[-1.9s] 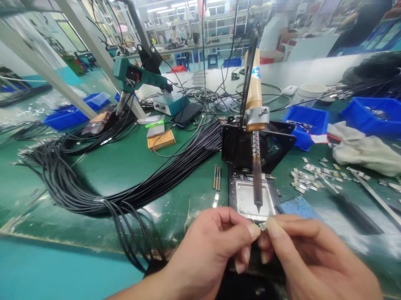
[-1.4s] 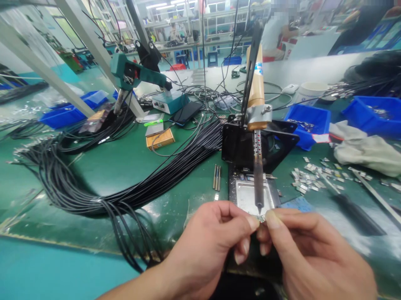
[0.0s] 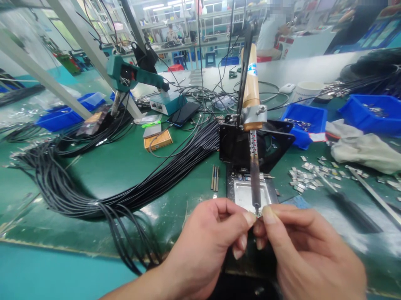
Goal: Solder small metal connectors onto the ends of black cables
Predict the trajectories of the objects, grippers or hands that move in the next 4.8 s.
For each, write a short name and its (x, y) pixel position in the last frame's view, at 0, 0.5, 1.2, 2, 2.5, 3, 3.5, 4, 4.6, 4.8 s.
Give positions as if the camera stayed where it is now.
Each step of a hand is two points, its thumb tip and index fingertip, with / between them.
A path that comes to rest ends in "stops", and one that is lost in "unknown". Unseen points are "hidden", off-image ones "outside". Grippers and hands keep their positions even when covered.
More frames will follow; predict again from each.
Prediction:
right hand: (265, 214)/(269, 222) (264, 216)/(269, 221) (264, 215)/(268, 220) (265, 215)/(269, 219) (265, 216)/(270, 221) (265, 217)/(269, 221) (268, 219)/(271, 225) (272, 232)/(274, 234) (266, 233)/(270, 237) (266, 233)/(271, 238)

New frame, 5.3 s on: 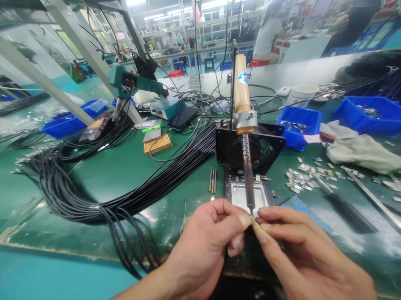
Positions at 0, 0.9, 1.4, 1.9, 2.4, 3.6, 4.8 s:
small metal connector: (256, 214) (256, 214) (254, 216) (254, 215) (253, 215) (253, 216) (271, 264)
black cable: (249, 220) (249, 219) (248, 221) (247, 220) (246, 219) (247, 220) (264, 281)
left hand: (256, 215)/(242, 226) (254, 216)/(242, 226) (255, 217)/(243, 228) (256, 214)/(243, 229) (254, 215)/(243, 230) (255, 217)/(245, 228) (281, 283)/(261, 284)
right hand: (261, 233)/(263, 237) (264, 226)/(266, 231) (257, 212)/(261, 223) (259, 215)/(263, 221) (257, 215)/(261, 222) (258, 214)/(262, 222) (281, 270)/(287, 279)

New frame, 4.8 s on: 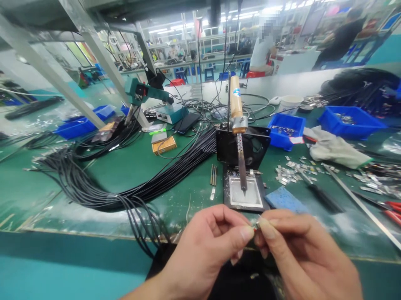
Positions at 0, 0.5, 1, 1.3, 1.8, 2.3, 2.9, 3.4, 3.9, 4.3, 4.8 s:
small metal connector: (256, 224) (261, 241) (250, 234) (252, 246) (238, 230) (236, 230) (244, 211) (245, 203) (247, 200) stops
black cable: (250, 231) (254, 250) (240, 242) (240, 253) (225, 238) (224, 239) (237, 216) (238, 203) (240, 199) stops
blue sponge: (286, 203) (286, 203) (286, 203) (282, 202) (243, 202) (244, 206) (285, 197) stops
left hand: (260, 228)/(249, 236) (264, 246)/(252, 253) (247, 234)/(241, 244) (250, 253)/(245, 234) (236, 243)/(230, 203) (235, 244)/(230, 209) (246, 213)/(243, 221) (244, 198)/(242, 210) (248, 195)/(244, 205) stops
right hand: (264, 227)/(267, 231) (266, 242)/(269, 246) (293, 195)/(301, 196) (293, 195)/(296, 204) (254, 203)/(257, 216) (258, 207)/(262, 220) (244, 209)/(242, 219) (248, 202)/(246, 215) (248, 200)/(246, 209) (248, 194)/(247, 207) (249, 194)/(246, 204)

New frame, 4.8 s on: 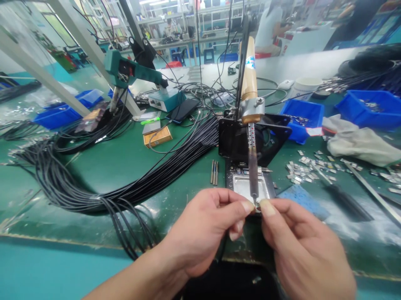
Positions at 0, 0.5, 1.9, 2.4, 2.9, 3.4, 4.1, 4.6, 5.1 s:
small metal connector: (258, 206) (257, 206) (257, 207) (257, 206) (257, 206) (255, 216) (256, 218) stops
black cable: (250, 208) (250, 207) (249, 210) (250, 209) (250, 209) (247, 224) (249, 225) stops
left hand: (259, 201)/(255, 213) (263, 203)/(254, 213) (264, 206)/(253, 216) (267, 204)/(254, 212) (263, 204)/(253, 213) (257, 226)/(253, 215) (260, 223)/(251, 220) (262, 220)/(251, 225) (265, 221)/(252, 227)
right hand: (261, 203)/(255, 213) (260, 202)/(253, 212) (260, 204)/(254, 215) (262, 204)/(255, 213) (264, 204)/(255, 214) (258, 215)/(250, 224) (260, 217)/(253, 224) (262, 217)/(255, 224) (261, 219)/(257, 222)

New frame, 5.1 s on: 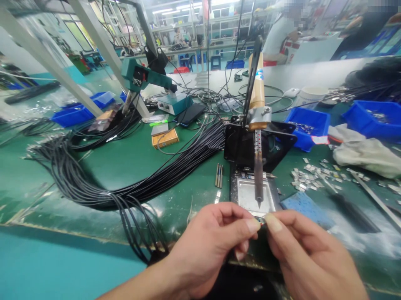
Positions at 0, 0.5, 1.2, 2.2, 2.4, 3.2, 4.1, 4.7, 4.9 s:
small metal connector: (263, 221) (263, 213) (261, 210) (263, 209) (262, 208) (262, 209) (260, 212) (277, 260) (280, 271)
black cable: (255, 224) (255, 216) (253, 212) (255, 210) (254, 211) (254, 211) (254, 216) (271, 284) outside
left hand: (269, 222)/(256, 229) (268, 212)/(259, 224) (265, 208)/(256, 219) (265, 207)/(257, 217) (265, 207)/(257, 218) (266, 206)/(257, 218) (265, 212)/(257, 225) (291, 281)/(271, 282) outside
right hand: (265, 222)/(261, 225) (266, 213)/(262, 219) (265, 208)/(261, 212) (265, 206)/(260, 210) (266, 206)/(260, 210) (267, 208)/(261, 213) (265, 212)/(258, 215) (280, 271)/(269, 259) (284, 281)/(271, 269)

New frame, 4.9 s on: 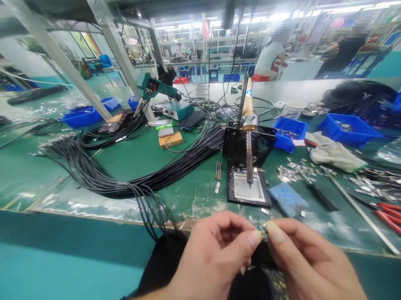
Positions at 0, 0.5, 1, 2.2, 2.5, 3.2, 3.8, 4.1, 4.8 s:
small metal connector: (264, 228) (264, 239) (260, 242) (254, 240) (255, 241) (260, 254) (257, 265) (256, 271) (267, 272)
black cable: (257, 236) (256, 251) (253, 255) (249, 253) (249, 253) (251, 260) (250, 268) (249, 272) (254, 268)
left hand: (270, 230)/(259, 239) (269, 251)/(264, 236) (268, 253)/(263, 245) (256, 256)/(259, 238) (259, 256)/(257, 246) (254, 255)/(253, 260) (256, 261)/(252, 263) (256, 267)/(253, 271) (252, 263)/(253, 272)
right hand: (265, 232)/(258, 230) (269, 241)/(264, 253) (267, 242)/(262, 259) (259, 239)/(254, 250) (260, 238)/(254, 249) (273, 264)/(265, 260) (269, 269)/(261, 266) (263, 272)/(258, 276) (290, 275)/(275, 266)

